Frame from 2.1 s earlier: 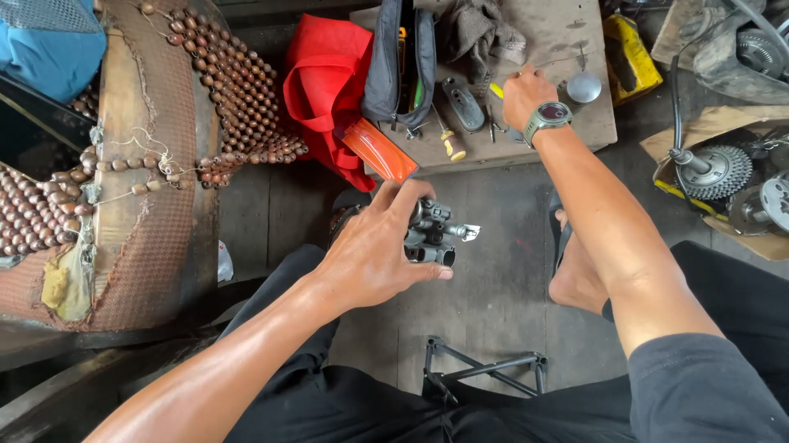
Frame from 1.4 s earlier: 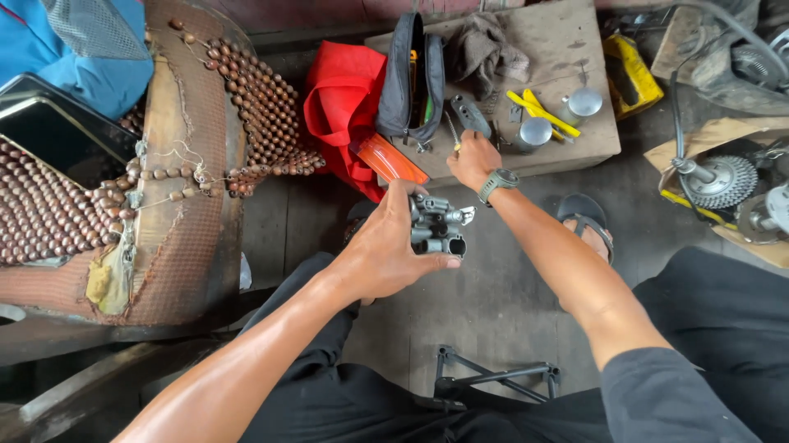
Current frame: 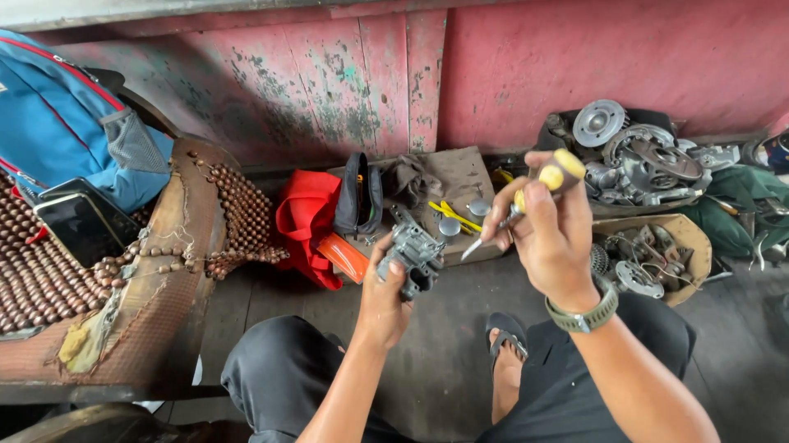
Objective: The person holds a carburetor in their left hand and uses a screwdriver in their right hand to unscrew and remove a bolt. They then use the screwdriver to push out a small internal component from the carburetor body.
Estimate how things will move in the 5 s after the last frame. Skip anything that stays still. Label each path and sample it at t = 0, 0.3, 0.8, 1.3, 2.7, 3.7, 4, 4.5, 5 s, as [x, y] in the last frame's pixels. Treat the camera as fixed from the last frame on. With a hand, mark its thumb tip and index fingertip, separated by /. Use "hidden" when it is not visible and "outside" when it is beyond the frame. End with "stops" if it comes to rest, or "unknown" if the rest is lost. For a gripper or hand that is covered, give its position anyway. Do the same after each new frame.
grey metal carburetor: [413, 256] [414, 263] [421, 267] [423, 270] [429, 273] stops
screwdriver with yellow and brown handle: [523, 204] [473, 177] [484, 199] [473, 220] [496, 236] [471, 230] [467, 233] [458, 236] [456, 235]
left hand: [396, 260]/[402, 233] [379, 250]/[408, 236] [385, 242]/[430, 245] [387, 244]/[432, 255] [399, 248]/[430, 256] [400, 249]/[428, 259] [398, 249]/[428, 254] [400, 250]/[423, 260] [399, 251]/[423, 259]
right hand: [539, 187]/[528, 161] [530, 197]/[527, 171] [530, 204]/[540, 173] [516, 221]/[526, 197] [506, 227]/[510, 217] [481, 226]/[503, 205] [471, 232]/[495, 209] [464, 235]/[493, 215] [463, 233]/[491, 215]

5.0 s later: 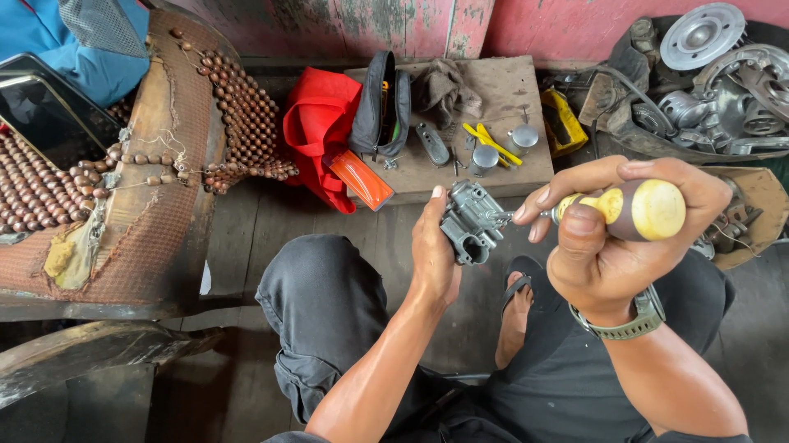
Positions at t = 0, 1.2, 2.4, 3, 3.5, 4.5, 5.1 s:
grey metal carburetor: [471, 223] [488, 233] [485, 234] [477, 230] stops
screwdriver with yellow and brown handle: [579, 213] [593, 225] [604, 222] [568, 204] [566, 204] [562, 194] [557, 196]
left hand: [437, 190]/[464, 203] [456, 210]/[470, 228] [455, 211]/[466, 230] [450, 208]/[484, 216] stops
right hand: [583, 205]/[632, 180] [607, 211]/[618, 201] [627, 222]/[652, 184] [588, 219]/[659, 162] [603, 218]/[612, 178] [591, 208]/[616, 154] [592, 211]/[609, 159]

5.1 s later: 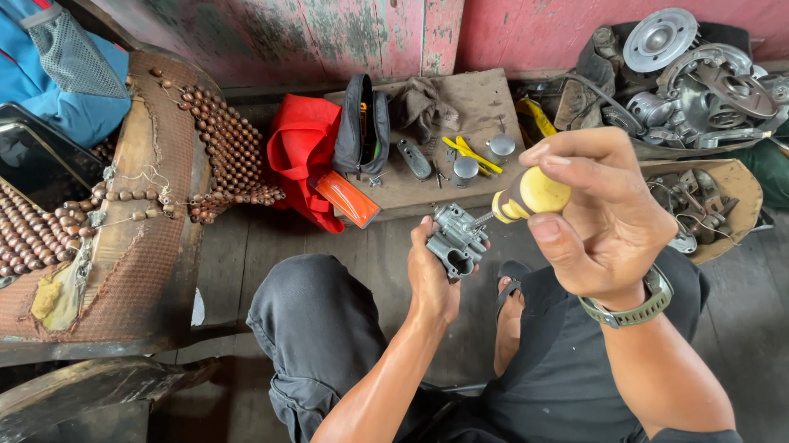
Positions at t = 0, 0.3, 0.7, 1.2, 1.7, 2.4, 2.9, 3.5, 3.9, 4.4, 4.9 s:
screwdriver with yellow and brown handle: [512, 206] [513, 208] [511, 207] [502, 200] [506, 193] [516, 203] [510, 209] [508, 204] [513, 199] [501, 204] [491, 207]
right hand: [544, 217]/[553, 168] [523, 230]/[545, 174] [531, 230]/[539, 172] [490, 228]/[522, 156] [491, 214]/[501, 165] [468, 216]/[473, 211] [465, 226]/[475, 211] [463, 221]/[485, 211] [468, 215]/[486, 206] [470, 218]/[475, 214] [458, 223]/[475, 199]

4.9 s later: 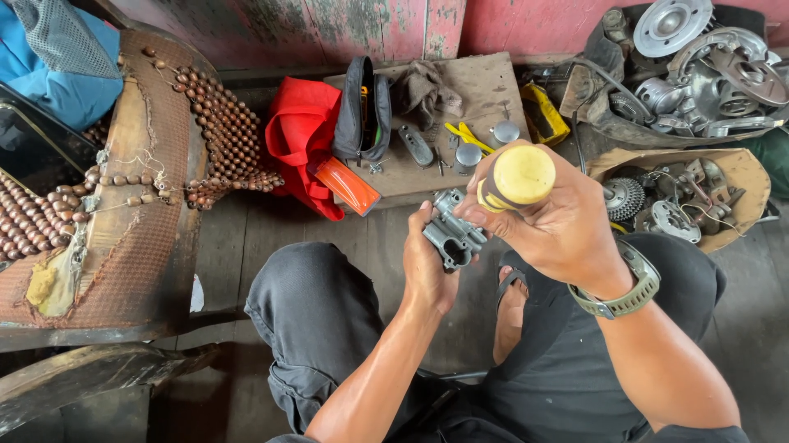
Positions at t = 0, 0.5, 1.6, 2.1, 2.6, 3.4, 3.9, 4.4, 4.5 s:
screwdriver with yellow and brown handle: [498, 193] [500, 187] [509, 185] [497, 186] [508, 187] [512, 186] [509, 180] [517, 177] [516, 179]
right hand: [463, 211]/[481, 185] [474, 205]/[484, 205] [479, 203]/[487, 202] [477, 210]/[484, 200] [476, 204]/[487, 204] [471, 203]/[475, 204] [485, 200]/[474, 199] [477, 199]/[474, 208] [479, 200]/[475, 209]

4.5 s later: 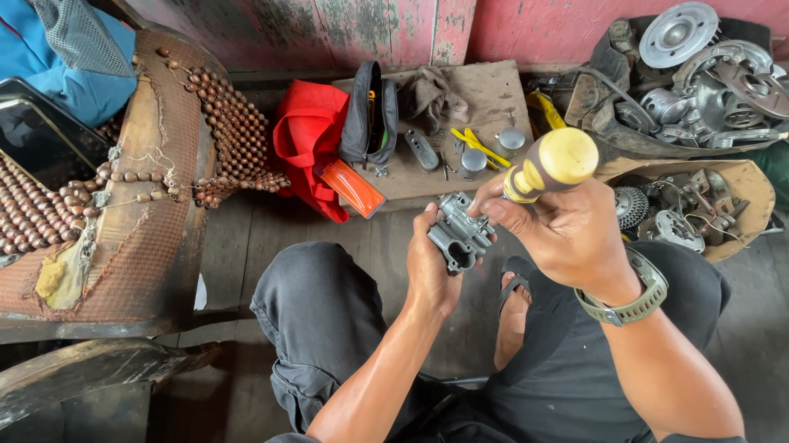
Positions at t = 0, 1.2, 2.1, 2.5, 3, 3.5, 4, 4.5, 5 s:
screwdriver with yellow and brown handle: [524, 183] [519, 186] [509, 193] [506, 194] [520, 195] [520, 185] [517, 189] [516, 186] [521, 182]

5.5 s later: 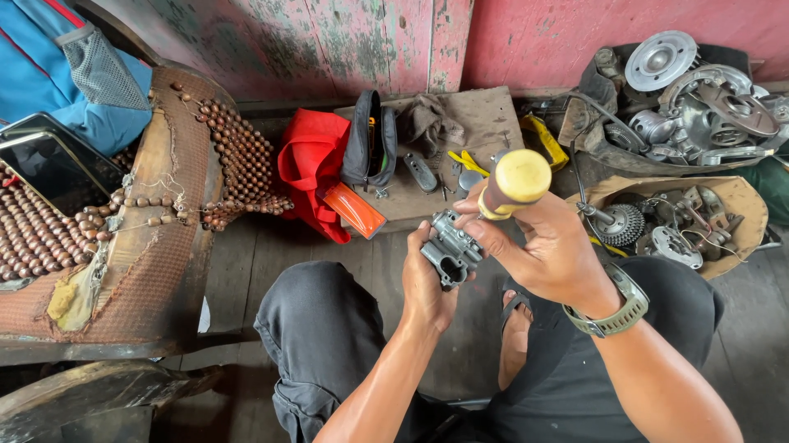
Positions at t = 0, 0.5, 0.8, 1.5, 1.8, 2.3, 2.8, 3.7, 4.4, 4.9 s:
screwdriver with yellow and brown handle: [497, 201] [500, 197] [496, 198] [499, 202] [502, 197] [501, 197] [506, 199] [504, 193] [495, 197] [500, 182]
right hand: [470, 227]/[470, 214] [475, 223]/[471, 217] [479, 222]/[469, 218] [467, 224]/[465, 226] [474, 219]/[469, 224] [473, 223]/[466, 213] [462, 223]/[460, 217] [470, 220]/[459, 200] [459, 226]/[468, 223] [473, 217]/[459, 209]

